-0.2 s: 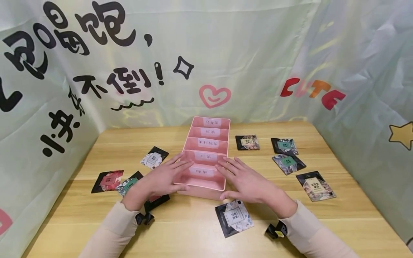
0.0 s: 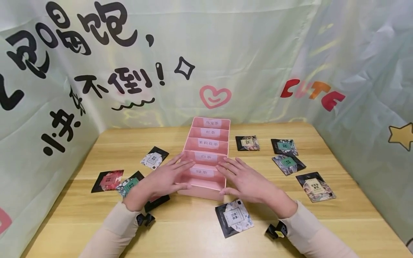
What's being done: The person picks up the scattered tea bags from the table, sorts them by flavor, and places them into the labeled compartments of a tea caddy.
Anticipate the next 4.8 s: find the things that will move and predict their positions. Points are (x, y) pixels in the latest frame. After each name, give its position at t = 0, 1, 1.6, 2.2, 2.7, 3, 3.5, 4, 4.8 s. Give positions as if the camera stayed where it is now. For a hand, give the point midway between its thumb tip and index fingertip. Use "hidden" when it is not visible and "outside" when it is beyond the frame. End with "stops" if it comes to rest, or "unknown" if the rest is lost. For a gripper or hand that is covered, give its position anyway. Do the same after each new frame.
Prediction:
pink tea caddy: (205, 158) (215, 156) (221, 155) stops
left hand: (196, 175) (205, 177) (209, 176) stops
right hand: (222, 179) (238, 178) (244, 177) (248, 177) (250, 181) (252, 192) (248, 206) (243, 212) (241, 213)

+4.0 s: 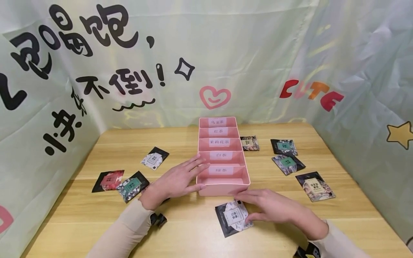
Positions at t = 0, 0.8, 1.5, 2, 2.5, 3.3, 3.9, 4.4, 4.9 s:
white and black tea bag: (234, 217) (235, 218) (241, 221) (243, 218) (241, 211) (239, 181) (240, 159) (239, 149) (236, 141)
right hand: (242, 211) (241, 212) (247, 219) (249, 212) (251, 210) (252, 181) (254, 160) (253, 150) (250, 140)

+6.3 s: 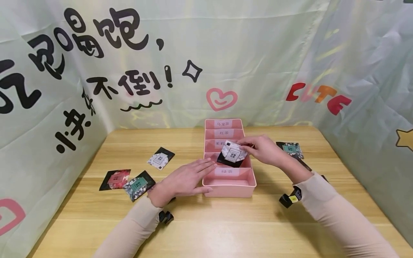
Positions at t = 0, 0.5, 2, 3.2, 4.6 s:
white and black tea bag: (232, 154) (232, 158) (229, 162) stops
right hand: (242, 147) (240, 150) (236, 157) (257, 141) (263, 141)

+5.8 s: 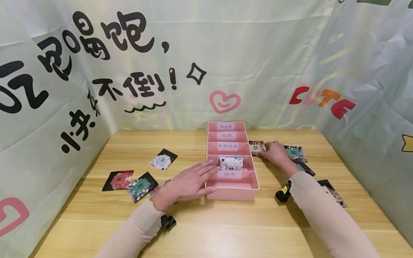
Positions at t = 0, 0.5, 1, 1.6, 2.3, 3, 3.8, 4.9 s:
yellow and black tea bag: (257, 148) (257, 147) (259, 142) (261, 139) (260, 126) (249, 120) (239, 118) (233, 125)
right hand: (264, 150) (267, 147) (269, 142) (273, 133) (273, 120) (262, 112) (251, 110) (243, 117)

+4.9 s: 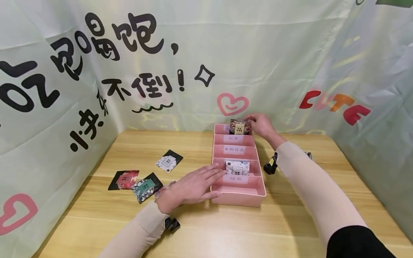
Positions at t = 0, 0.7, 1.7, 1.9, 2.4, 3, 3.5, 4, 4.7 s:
green and black tea bag: (309, 156) (309, 156) (309, 156) (309, 156) (309, 156) (309, 156) (309, 156) (309, 156) (306, 163)
right hand: (251, 120) (252, 121) (263, 123) (265, 124) (275, 129) (291, 137) (301, 145) (307, 151) (312, 156)

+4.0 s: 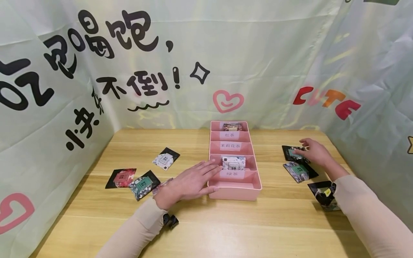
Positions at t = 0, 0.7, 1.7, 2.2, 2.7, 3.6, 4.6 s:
green and black tea bag: (295, 153) (295, 153) (297, 150) (298, 144) (300, 138) (289, 129) (265, 128)
right hand: (301, 146) (306, 151) (306, 147) (308, 139) (310, 133) (297, 124) (273, 121)

